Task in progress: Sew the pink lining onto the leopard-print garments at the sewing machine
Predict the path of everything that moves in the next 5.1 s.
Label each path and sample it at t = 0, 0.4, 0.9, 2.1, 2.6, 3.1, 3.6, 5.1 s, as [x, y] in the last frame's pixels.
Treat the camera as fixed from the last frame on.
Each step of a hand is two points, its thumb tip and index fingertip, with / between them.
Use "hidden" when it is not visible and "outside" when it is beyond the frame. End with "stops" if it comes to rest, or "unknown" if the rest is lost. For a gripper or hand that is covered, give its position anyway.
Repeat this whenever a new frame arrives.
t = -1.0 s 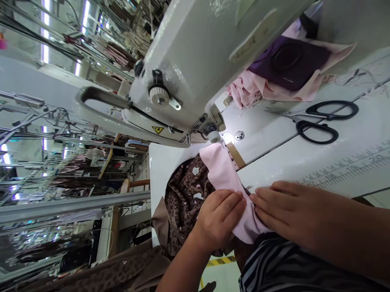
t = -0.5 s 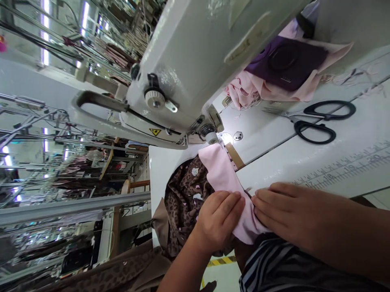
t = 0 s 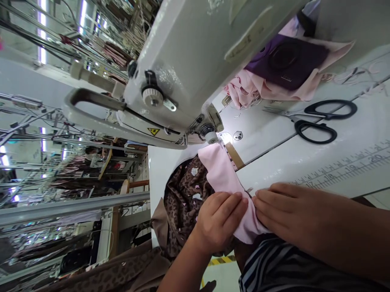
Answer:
leopard-print garment with pink lining: [204, 187] [204, 187] [201, 189] [205, 215] [209, 213] [204, 203] [196, 190] [196, 198]
left hand: [239, 217]/[247, 202] [239, 215]/[247, 203] [237, 216]/[244, 204] [219, 177]/[225, 175] [221, 174]/[227, 174] [216, 169]/[226, 165] [223, 189]/[233, 183] [216, 169]/[225, 167]
right hand: [272, 227]/[263, 222] [268, 224]/[249, 216] [260, 221]/[253, 218] [261, 222]/[250, 216] [260, 223]/[251, 212] [247, 206]/[243, 201] [250, 208]/[242, 201] [230, 177]/[227, 167]

